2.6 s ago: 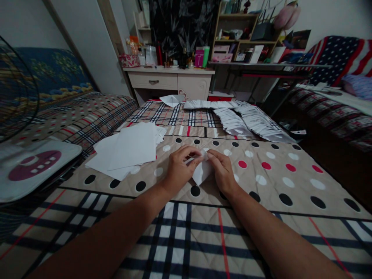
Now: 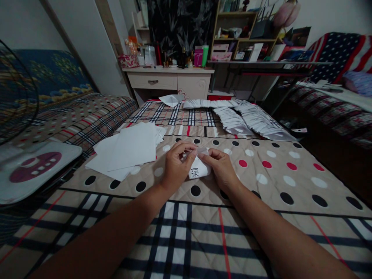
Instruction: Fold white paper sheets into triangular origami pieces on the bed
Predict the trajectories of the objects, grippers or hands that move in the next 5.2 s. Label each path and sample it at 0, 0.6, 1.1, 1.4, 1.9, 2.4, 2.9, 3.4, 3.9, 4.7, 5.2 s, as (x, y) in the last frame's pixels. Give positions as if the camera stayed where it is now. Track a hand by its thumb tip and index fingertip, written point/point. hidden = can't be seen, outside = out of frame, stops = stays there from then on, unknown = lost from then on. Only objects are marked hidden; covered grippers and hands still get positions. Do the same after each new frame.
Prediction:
folded white origami paper: (198, 167) (204, 168) (217, 158) (217, 158) (194, 153) (197, 164) (195, 165) (195, 169) stops
left hand: (197, 151)/(198, 152) (204, 155)/(201, 154) (209, 168)/(209, 161) (203, 156)/(205, 159) (191, 141)/(190, 141) (196, 163)/(195, 156) (193, 169)/(189, 164) (188, 166)/(190, 169) (192, 164)/(191, 162) (187, 167)/(193, 170) (186, 167)/(191, 170)
right hand: (200, 156)/(205, 160) (207, 150)/(208, 156) unknown

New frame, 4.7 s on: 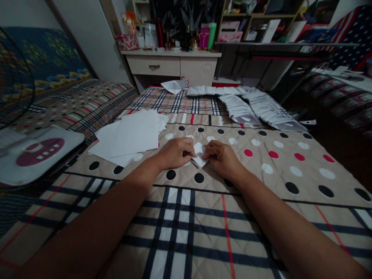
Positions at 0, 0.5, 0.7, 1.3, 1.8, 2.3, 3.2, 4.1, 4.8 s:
folded white origami paper: (199, 157) (198, 157) (198, 156) (198, 158) (198, 153) (201, 146) (198, 143) (201, 146) (209, 143)
left hand: (190, 156)/(196, 159) (190, 155)/(195, 159) (190, 155)/(194, 159) (196, 157)/(192, 158) (196, 158)/(186, 155) (199, 150)/(188, 148) (196, 146)/(183, 146) (199, 147)/(188, 147) (207, 155)/(199, 146)
right hand: (212, 159)/(203, 162) (211, 159)/(202, 161) (211, 159)/(203, 162) (202, 159)/(206, 162) (204, 158)/(207, 146) (204, 150)/(209, 151) (210, 145)/(210, 141) (205, 147)/(208, 152) (214, 143)/(219, 137)

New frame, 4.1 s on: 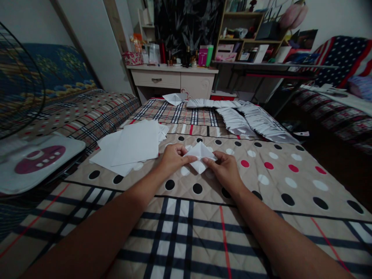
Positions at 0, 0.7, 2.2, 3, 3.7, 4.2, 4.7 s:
folded white origami paper: (199, 157) (207, 154) (198, 162) (199, 163) (199, 168) stops
left hand: (198, 158)/(187, 157) (205, 166)/(198, 157) (197, 162)/(196, 156) (197, 160)/(196, 158) (191, 161)/(197, 167) stops
right hand: (203, 157)/(206, 163) (211, 154)/(216, 148) (202, 162)/(204, 156) (200, 157)/(201, 155) (209, 166)/(200, 168) (212, 167)/(200, 166) (208, 165)/(202, 169)

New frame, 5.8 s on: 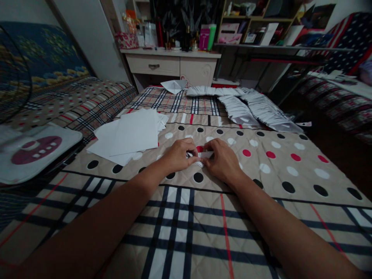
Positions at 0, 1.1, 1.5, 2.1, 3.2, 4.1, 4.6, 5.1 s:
folded white origami paper: (202, 157) (203, 150) (202, 147) (189, 141) (180, 147) (203, 141) (205, 143) (210, 151)
left hand: (201, 159)/(197, 158) (203, 150)/(196, 149) (195, 141)/(197, 141) (202, 145)/(194, 134) (166, 119)/(171, 134) (198, 134)/(195, 148) (200, 135)/(196, 150) (203, 146)/(201, 158)
right hand: (202, 158)/(205, 151) (208, 147)/(209, 149) (211, 144)/(209, 142) (198, 149)/(201, 156) (190, 163)/(196, 169) (209, 140)/(203, 156) (210, 142)/(204, 144) (204, 147)/(205, 144)

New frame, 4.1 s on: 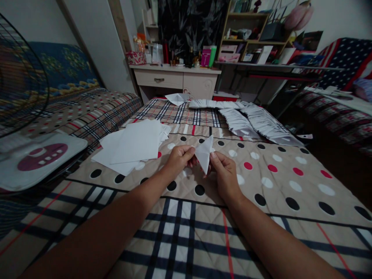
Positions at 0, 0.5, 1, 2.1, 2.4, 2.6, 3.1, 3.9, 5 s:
folded white origami paper: (204, 153) (206, 155) (211, 163) (208, 160) (204, 161) (203, 162) (204, 165) (200, 162) (202, 154)
left hand: (200, 147)/(196, 160) (202, 147)/(198, 161) (204, 157)/(202, 169) (212, 171)/(206, 167) (208, 164)/(204, 161) (208, 165)/(204, 164) (210, 165)/(207, 164) (205, 157)/(204, 159) (205, 153)/(200, 150)
right hand: (210, 153)/(204, 168) (211, 154)/(205, 156) (205, 159)/(206, 156) (206, 158)/(205, 163) (204, 159)/(201, 167) (203, 158)/(203, 159) (205, 161)/(203, 163) (204, 158)/(202, 159) (208, 157)/(210, 168)

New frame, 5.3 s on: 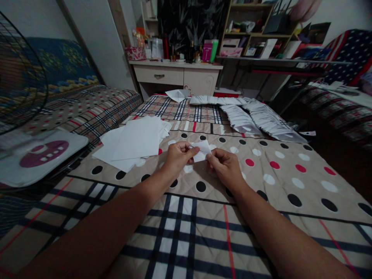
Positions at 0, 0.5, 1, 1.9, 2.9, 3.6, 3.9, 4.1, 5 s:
folded white origami paper: (201, 150) (203, 149) (208, 145) (205, 152) (201, 166) (206, 152) (210, 150) (209, 148) (204, 156)
left hand: (204, 147)/(195, 152) (204, 144)/(200, 153) (212, 157)/(206, 145) (204, 152)/(201, 153) (204, 148)/(195, 161) (200, 144)/(195, 159) (211, 156)/(207, 145) (207, 152)/(206, 144) (204, 156)/(206, 157)
right hand: (207, 154)/(210, 165) (208, 153)/(211, 163) (211, 151)/(210, 160) (211, 152)/(208, 151) (203, 155)/(207, 169) (208, 153)/(210, 162) (216, 147)/(214, 158) (214, 147)/(209, 155) (209, 155)/(206, 153)

